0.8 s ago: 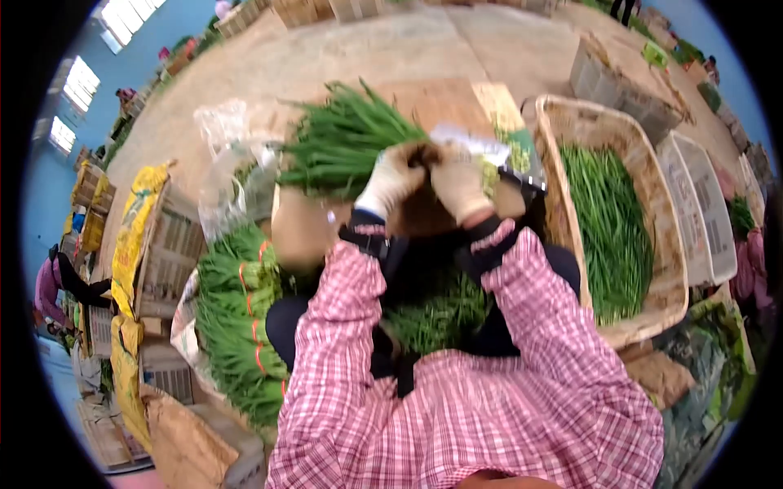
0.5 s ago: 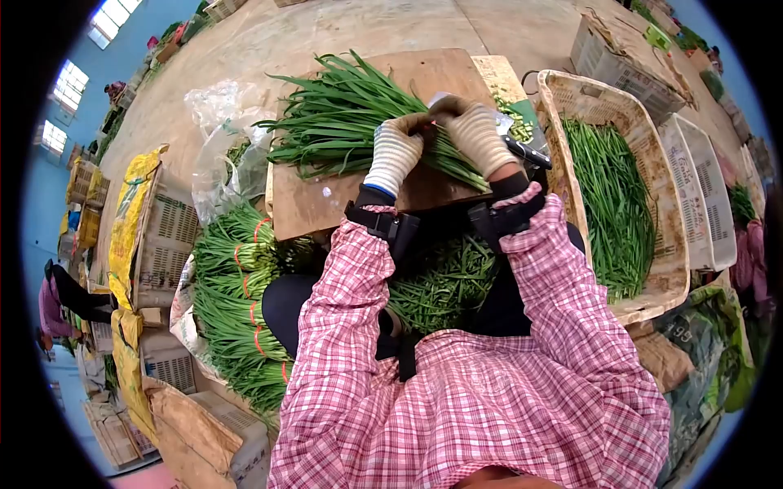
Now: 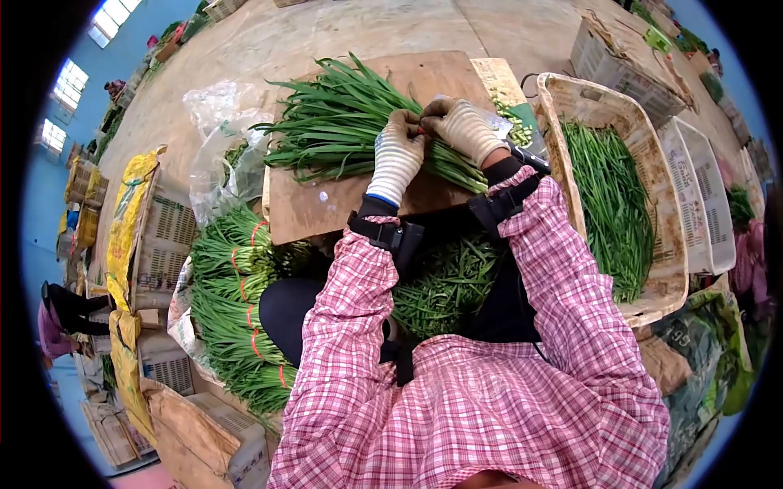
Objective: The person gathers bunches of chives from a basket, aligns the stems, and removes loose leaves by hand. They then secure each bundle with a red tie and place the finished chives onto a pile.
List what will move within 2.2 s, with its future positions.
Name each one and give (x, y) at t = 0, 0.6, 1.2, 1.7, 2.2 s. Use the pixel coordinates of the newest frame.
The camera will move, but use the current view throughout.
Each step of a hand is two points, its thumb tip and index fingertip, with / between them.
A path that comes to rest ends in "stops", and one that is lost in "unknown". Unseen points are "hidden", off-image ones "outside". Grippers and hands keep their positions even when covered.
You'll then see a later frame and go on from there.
red tie: (421, 130) (427, 130) (417, 150) stops
left hand: (417, 134)/(414, 118) (420, 133)/(416, 126) (415, 129)/(426, 112) (416, 138)/(425, 96) (420, 124)/(422, 96)
right hand: (423, 122)/(427, 117) (430, 122)/(436, 117) (426, 143)/(429, 135) (446, 123)/(446, 115) (428, 142)/(433, 135)

